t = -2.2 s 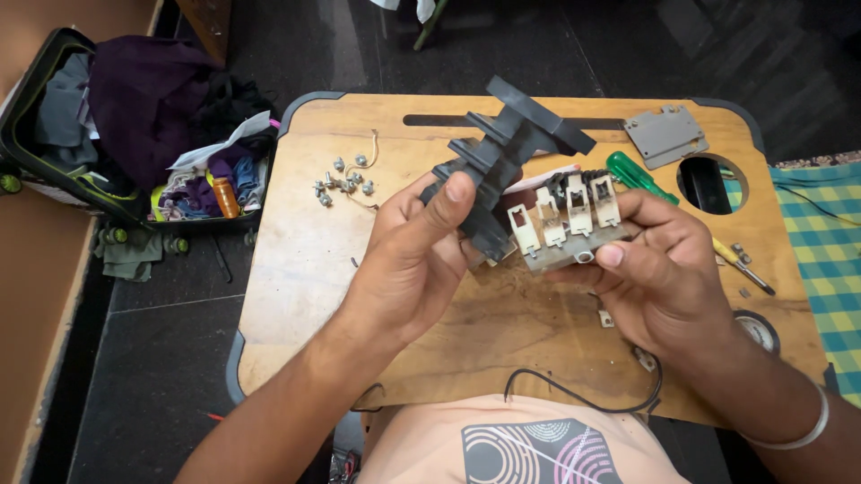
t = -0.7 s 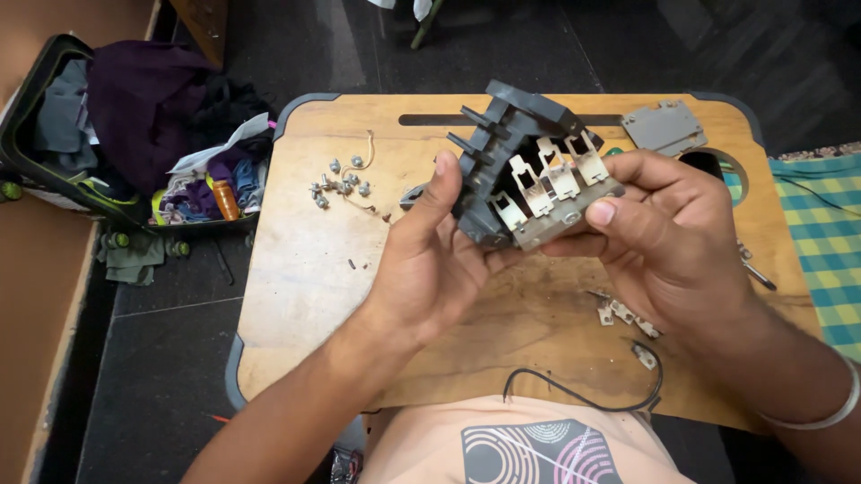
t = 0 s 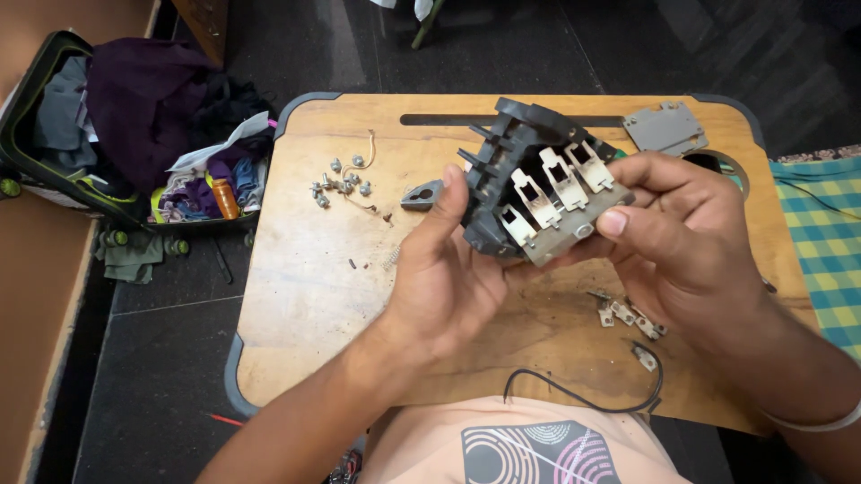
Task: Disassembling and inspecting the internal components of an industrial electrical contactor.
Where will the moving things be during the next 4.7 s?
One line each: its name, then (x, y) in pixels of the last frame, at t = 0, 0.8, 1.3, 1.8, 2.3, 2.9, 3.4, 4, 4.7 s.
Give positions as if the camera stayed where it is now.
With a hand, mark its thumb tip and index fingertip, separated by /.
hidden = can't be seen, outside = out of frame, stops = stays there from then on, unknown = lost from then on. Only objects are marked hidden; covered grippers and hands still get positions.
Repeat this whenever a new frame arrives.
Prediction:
black plastic contactor housing: (518, 168) (518, 173) (511, 177) (510, 183) (514, 187) (519, 189) stops
left hand: (446, 169)/(550, 177) (443, 179)/(543, 180) (442, 184)/(536, 180) (436, 192)/(530, 182) (445, 198)/(535, 188) (452, 209)/(522, 193) (459, 211)/(530, 205) (465, 216)/(521, 205) (457, 209)/(523, 190)
right hand: (616, 214)/(591, 179) (625, 209)/(592, 186) (621, 209)/(589, 185) (610, 209)/(581, 200) (609, 205)/(574, 210) (610, 196)/(582, 215) (608, 194)/(568, 209) (601, 189)/(559, 189) (595, 208)/(561, 194)

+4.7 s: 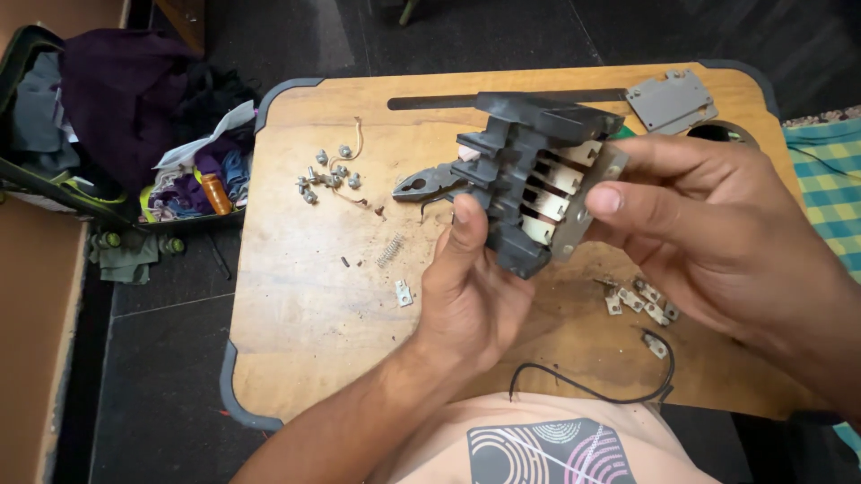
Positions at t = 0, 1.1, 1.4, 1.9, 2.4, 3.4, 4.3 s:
black plastic contactor housing: (527, 175) (537, 174) (539, 174) (538, 175) (538, 174) (543, 171) (549, 175)
grey contact carrier bar: (587, 204) (603, 207) (603, 206) (606, 213) (606, 211) (616, 200) (621, 205)
left hand: (455, 201)/(528, 174) (471, 201)/(552, 171) (470, 202)/(553, 172) (473, 204)/(545, 175) (470, 201)/(543, 182) (477, 201)/(551, 171) (489, 209)/(551, 171)
right hand: (609, 193)/(570, 178) (613, 209)/(592, 177) (611, 210)/(591, 177) (613, 219)/(606, 178) (613, 222)/(600, 171) (624, 199)/(657, 168) (636, 206)/(673, 176)

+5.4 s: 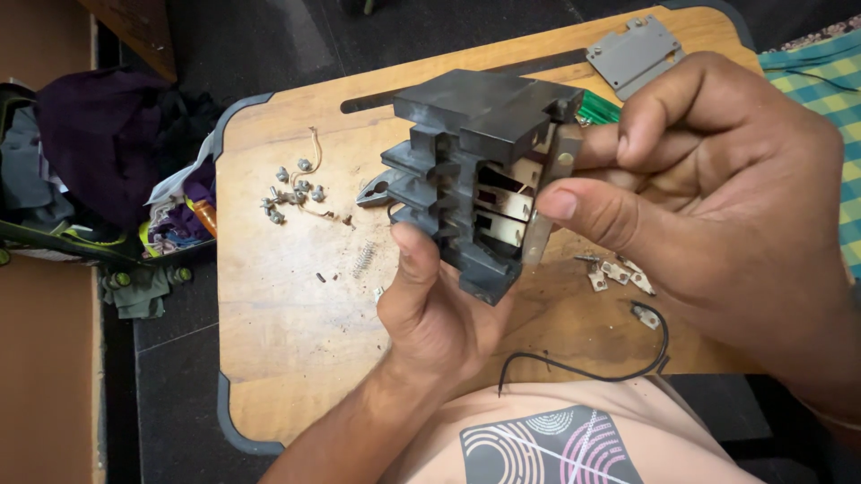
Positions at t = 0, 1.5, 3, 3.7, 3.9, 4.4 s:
black plastic contactor housing: (468, 168) (470, 171) (481, 178) stops
grey contact carrier bar: (550, 196) (558, 196) (557, 214) stops
left hand: (398, 230)/(474, 175) (404, 232)/(476, 178) (412, 248)/(491, 179) (409, 249)/(499, 183) (407, 250)/(504, 191) (413, 249)/(514, 192)
right hand: (568, 190)/(622, 158) (582, 191)/(645, 148) (581, 212)/(640, 172) (584, 221)/(664, 184) (583, 225)/(669, 187) (586, 231)/(668, 177)

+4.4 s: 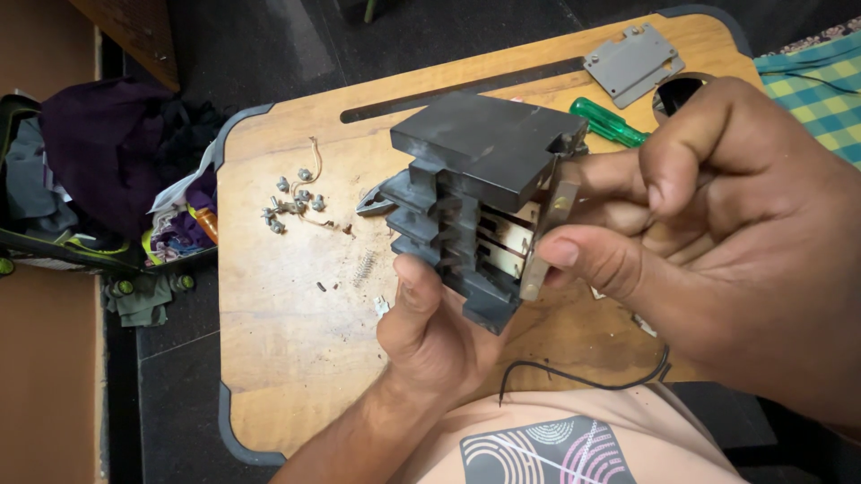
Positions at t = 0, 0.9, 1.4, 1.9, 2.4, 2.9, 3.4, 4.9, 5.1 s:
grey contact carrier bar: (549, 231) (550, 218) (532, 215) (519, 229) (507, 225) (507, 226) (512, 227) (514, 219) (517, 217)
left hand: (404, 262)/(506, 203) (411, 256)/(500, 199) (421, 232)/(473, 207) (411, 229)/(472, 206) (409, 214)/(477, 206) (412, 216)/(490, 218) (414, 218)/(485, 214) (418, 216)/(497, 213) (423, 218)/(493, 217)
right hand: (574, 243)/(652, 192) (573, 220)/(643, 185) (553, 213)/(603, 191) (535, 240)/(615, 186) (524, 222)/(578, 195) (528, 220)/(584, 211) (530, 219)/(589, 208) (535, 211)/(591, 199) (539, 209)/(591, 198)

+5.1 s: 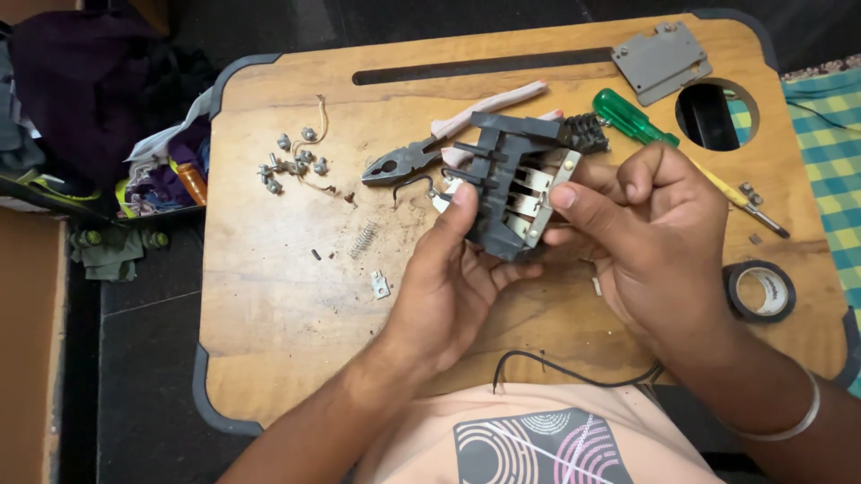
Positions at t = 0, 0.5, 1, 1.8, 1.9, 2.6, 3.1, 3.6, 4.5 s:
black plastic contactor housing: (506, 183) (492, 206) (478, 226) (498, 202) (500, 199) (604, 299) (601, 318) (620, 264) (467, 210)
grey contact carrier bar: (550, 199) (537, 219) (523, 236) (526, 227) (525, 225) hidden hidden hidden (517, 249)
left hand: (455, 190)/(522, 198) (457, 213)/(467, 286) (466, 233)/(442, 263) (481, 221)/(448, 194) (479, 228)/(450, 190) (555, 411)/(462, 268) (564, 438)/(434, 331) (537, 392)/(424, 280) (404, 224)/(455, 196)
right hand: (575, 193)/(628, 188) (560, 208)/(599, 204) (541, 229)/(535, 189) (550, 219)/(545, 195) (551, 219)/(553, 196) (661, 245)/(640, 218) (629, 391)/(603, 292) (649, 340)/(624, 319) (551, 239)/(568, 195)

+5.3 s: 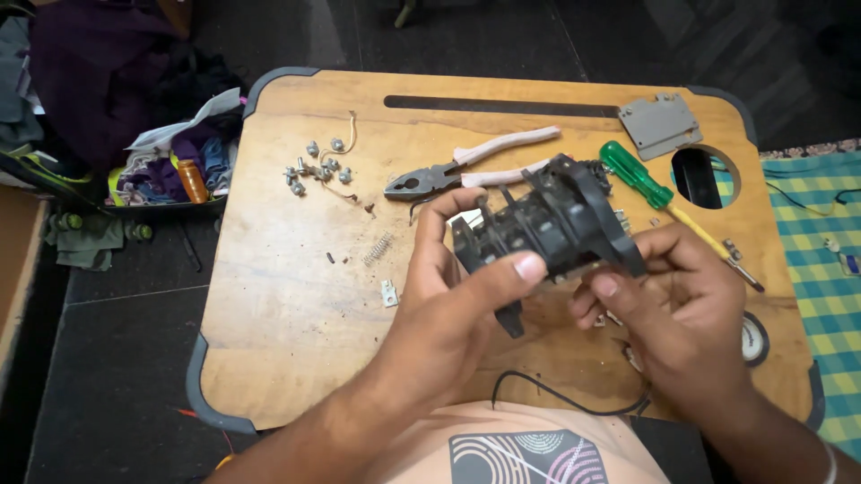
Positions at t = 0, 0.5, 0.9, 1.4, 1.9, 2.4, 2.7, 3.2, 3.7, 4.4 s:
black plastic contactor housing: (545, 235) (545, 252) (531, 214) (499, 231) (465, 273) (466, 280) (470, 281) (442, 283) (464, 290) (544, 304)
grey contact carrier bar: (572, 276) (544, 295) (556, 290) (586, 281) (577, 281) (620, 257) (598, 298) (544, 311) (543, 304) hidden
white slotted contact piece: hidden hidden (516, 289) (505, 361) (505, 361) (505, 361) (505, 361) (505, 361) (505, 361) hidden
white slotted contact piece: hidden hidden (567, 258) (583, 253) (573, 312) (568, 328) (568, 328) (568, 328) (568, 328) hidden
left hand: (520, 260)/(488, 194) (525, 273)/(495, 215) (519, 227)/(483, 185) (517, 279)/(455, 192) (461, 322)/(423, 223) (469, 332)/(433, 234) (428, 277)/(472, 293) (395, 275)/(429, 325) (430, 290)/(452, 315) (550, 384)/(477, 273)
right hand: (606, 282)/(615, 270) (584, 278)/(599, 236) (587, 281)/(584, 238) (597, 288)/(598, 228) (601, 326)/(602, 302) (645, 262)/(718, 226) (625, 270)/(633, 233) (572, 311)/(563, 276) (575, 311)/(566, 267) (603, 311)/(593, 249)

